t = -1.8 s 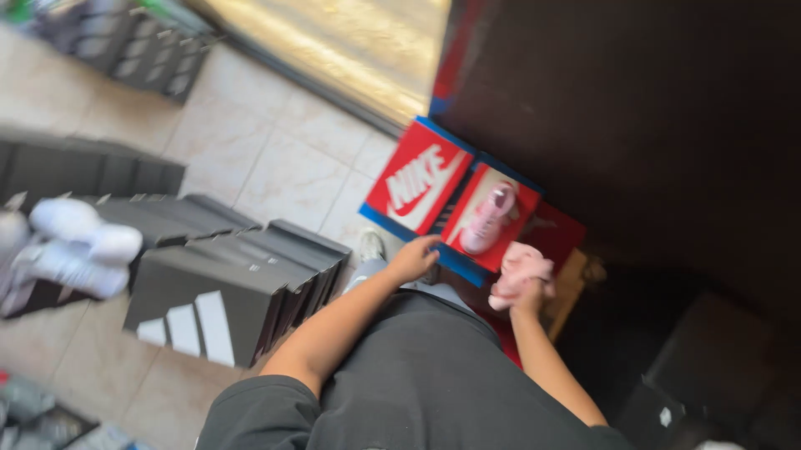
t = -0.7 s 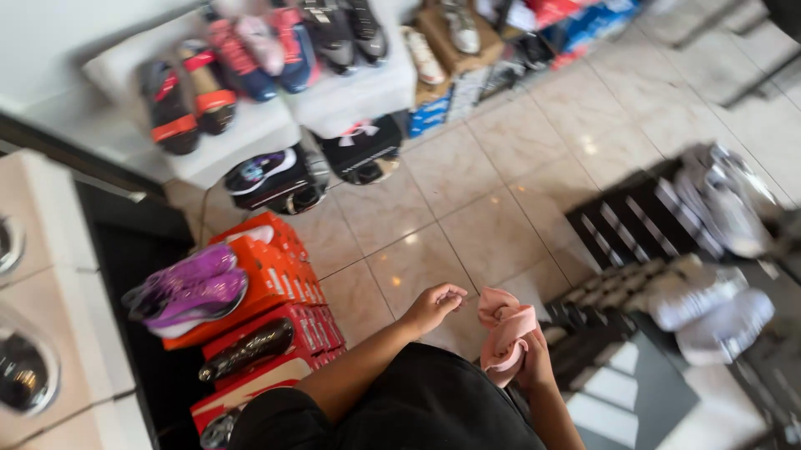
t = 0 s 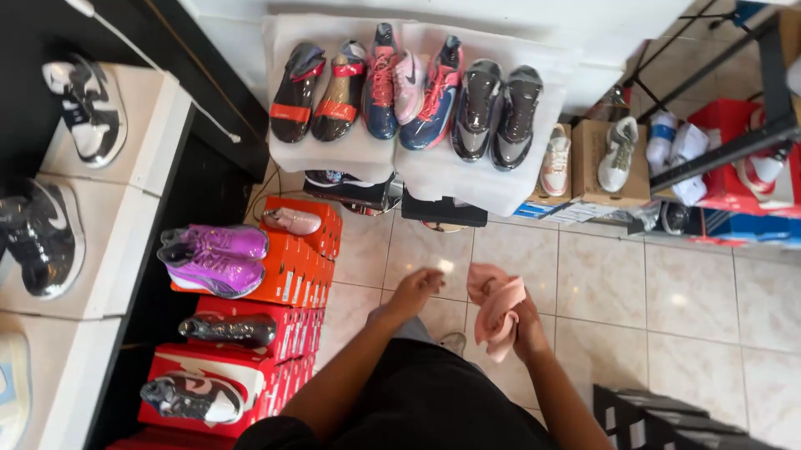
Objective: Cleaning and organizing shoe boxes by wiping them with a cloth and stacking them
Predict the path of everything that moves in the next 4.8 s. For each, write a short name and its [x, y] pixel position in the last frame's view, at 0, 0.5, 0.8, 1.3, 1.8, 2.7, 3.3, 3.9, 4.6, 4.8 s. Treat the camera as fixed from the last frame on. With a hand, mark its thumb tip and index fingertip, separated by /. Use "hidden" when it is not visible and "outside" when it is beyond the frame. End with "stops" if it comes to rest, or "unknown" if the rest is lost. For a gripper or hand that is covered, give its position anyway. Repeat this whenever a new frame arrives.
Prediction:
pink cloth: [497, 307] [462, 208] [468, 153] [544, 154] [604, 418] outside outside outside outside outside
small pink sneaker with dark swoosh: [408, 86] [409, 82] [410, 89] [505, 114] [663, 447] outside outside outside outside outside
left hand: [441, 281]/[444, 275] [421, 106]/[397, 101] [414, 119]/[399, 107] [468, 151]/[483, 106] [553, 414]/[599, 384] outside outside outside outside outside
right hand: [505, 281]/[494, 262] [478, 194]/[475, 180] [480, 155]/[483, 145] [527, 164]/[562, 156] [541, 395]/[590, 405] outside outside outside outside outside

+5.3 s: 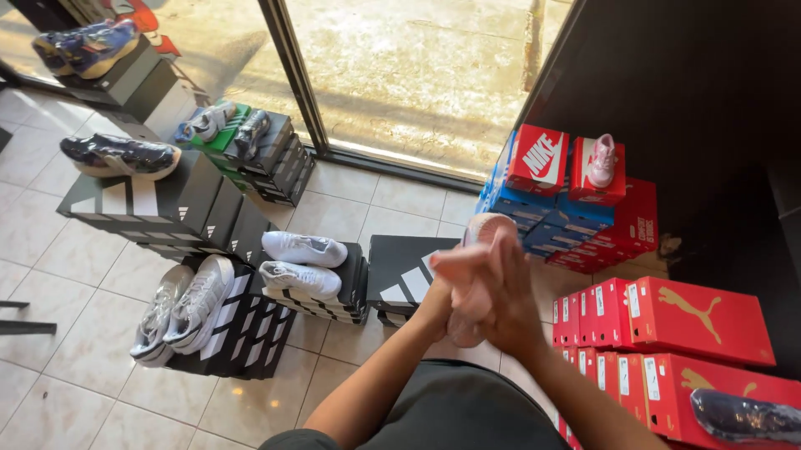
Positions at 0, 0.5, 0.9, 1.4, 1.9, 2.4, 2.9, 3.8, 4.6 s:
pink cloth: [468, 275] [512, 242] [584, 288] [635, 242] [585, 198] [566, 170] [581, 147] [441, 247] [377, 262]
small pink sneaker with dark swoosh: [481, 269] [485, 265] [578, 215] [631, 206] [548, 146] [543, 135] stops
black shoe box with white stripes: [407, 271] [407, 271] [407, 271] [407, 271] [407, 271] [407, 271] [407, 271] [407, 271] [426, 252]
left hand: [474, 263]/[480, 246] [480, 256]/[470, 229] [582, 218]/[546, 198] [655, 232]/[606, 195] [559, 165]/[539, 142] [549, 158]/[532, 135] [514, 197]/[504, 195] [426, 284]/[411, 297] [427, 279]/[414, 292]
right hand: [473, 303]/[482, 257] [489, 276]/[528, 226] [569, 296]/[600, 250] [627, 244]/[628, 227] [581, 188]/[579, 182] [560, 163]/[559, 161] [571, 140]/[555, 142] [463, 271]/[435, 262] [367, 271]/[365, 276]

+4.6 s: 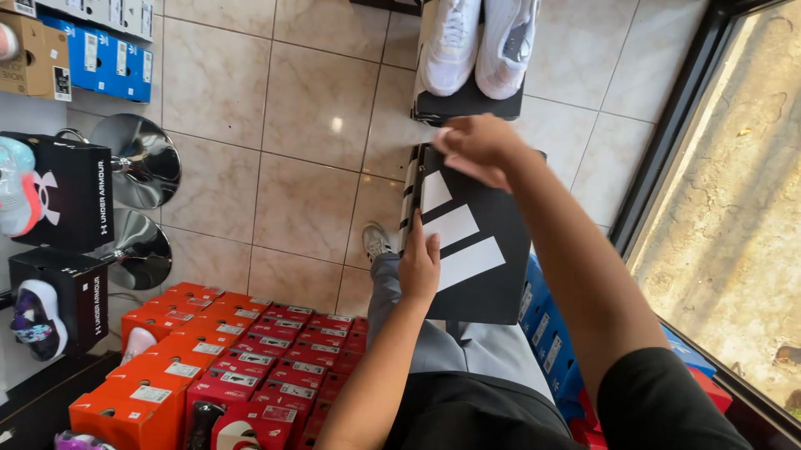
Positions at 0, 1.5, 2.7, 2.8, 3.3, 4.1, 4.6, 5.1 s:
pink cloth: [466, 155] [527, 288] [441, 308] [400, 331] [424, 309] [424, 293] [546, 317] [594, 271]
black shoe box with white stripes: [478, 235] [480, 230] [481, 219] [483, 224] [474, 260] [489, 247] [520, 282] [516, 275]
left hand: [436, 236]/[418, 214] [438, 236]/[421, 216] [439, 228]/[421, 202] [439, 229]/[425, 204] [428, 326]/[438, 299] [418, 261]/[422, 247] [558, 304]/[579, 273] [627, 287]/[639, 250]
right hand: [449, 141]/[446, 135] [508, 284]/[535, 259] [482, 318]/[472, 303] [424, 319]/[414, 306] [459, 323]/[413, 303] [484, 259]/[539, 232] [526, 370]/[568, 296] [595, 378]/[582, 325]

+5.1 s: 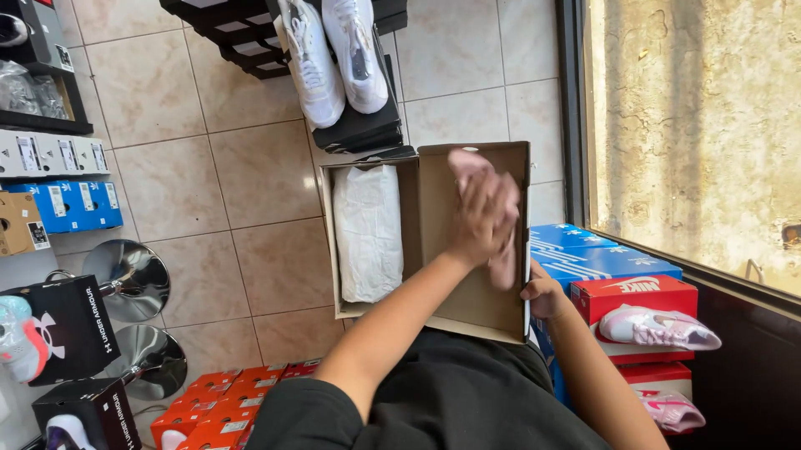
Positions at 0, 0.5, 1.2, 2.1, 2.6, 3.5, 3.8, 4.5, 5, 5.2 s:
pink cloth: [486, 210] [470, 189] [513, 243] [499, 203] [369, 307] [364, 308] [383, 334] outside outside outside
black shoe box with white stripes: [419, 238] [434, 237] [445, 222] [431, 249] [408, 259] [401, 226] [387, 241] outside outside outside
left hand: [517, 213]/[511, 178] [493, 187]/[478, 157] [523, 263]/[540, 232] [518, 207]/[515, 166] [369, 302]/[381, 290] [377, 271]/[376, 280] [375, 290]/[381, 303] outside outside outside
right hand: [531, 302]/[504, 260] [540, 295]/[516, 256] [552, 277]/[530, 244] [537, 289]/[515, 260] [463, 320]/[471, 269] [430, 235]/[447, 213] [428, 242]/[433, 197] [286, 405]/[262, 354] outside/[143, 427] [162, 444]/[161, 430]

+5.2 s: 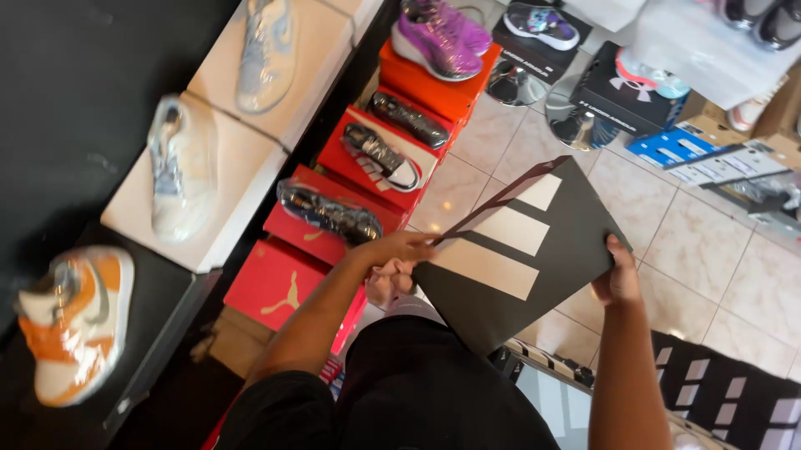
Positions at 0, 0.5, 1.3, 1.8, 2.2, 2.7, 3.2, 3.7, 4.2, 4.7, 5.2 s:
pink cloth: [389, 283] [329, 379] [276, 376] [394, 358] [561, 389] [609, 442] [550, 412] [598, 440] [574, 424] [568, 413] outside
black shoe box with white stripes: [519, 254] [419, 293] [288, 324] [290, 304] [290, 304] hidden hidden hidden hidden hidden hidden
left hand: [432, 259]/[439, 242] [355, 330]/[333, 308] [291, 333]/[288, 311] [409, 337]/[413, 335] [573, 396]/[591, 375] [573, 323]/[577, 320] [603, 395]/[601, 384] [593, 396]/[607, 388] [608, 398]/[610, 391] [608, 397]/[609, 391] [589, 410]/[604, 387]
right hand: [613, 239]/[605, 225] [502, 303]/[504, 296] [329, 367]/[358, 337] [439, 361]/[434, 333] [562, 381]/[577, 369] [591, 427]/outside [549, 383]/[568, 402] [612, 411]/[610, 414] [575, 390]/[597, 409] [568, 386]/[590, 401] outside

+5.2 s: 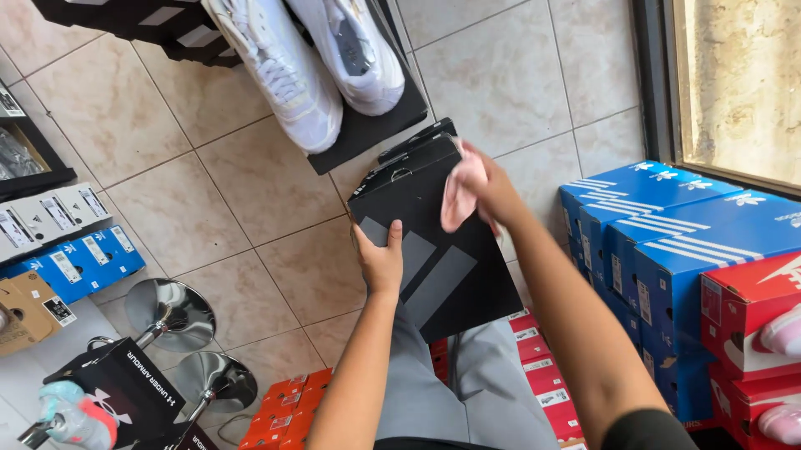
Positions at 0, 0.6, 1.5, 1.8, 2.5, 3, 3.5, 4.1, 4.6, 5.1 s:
pink cloth: [463, 190] [477, 216] [510, 298] [482, 282] [366, 201] [372, 235] [406, 332] [553, 256] [557, 263] [557, 272]
black shoe box with gray stripes: [436, 244] [438, 239] [430, 241] [423, 236] [433, 234] [425, 240] [433, 257] [476, 238] [488, 235] [483, 235]
left hand: [400, 219]/[356, 212] [398, 217]/[357, 214] [394, 215]/[356, 214] [386, 220]/[354, 210] [362, 216]/[365, 200] [359, 231]/[362, 203] [394, 341]/[401, 326] [587, 295]/[610, 257] [578, 291]/[582, 257] [598, 305]/[606, 275]
right hand: [449, 178]/[458, 144] [469, 218]/[472, 175] [467, 309]/[485, 282] [438, 302]/[451, 273] [450, 238]/[483, 201] [445, 236]/[479, 199] [476, 255]/[501, 211] [611, 327]/[593, 263] [614, 321]/[596, 247] [614, 314]/[600, 245]

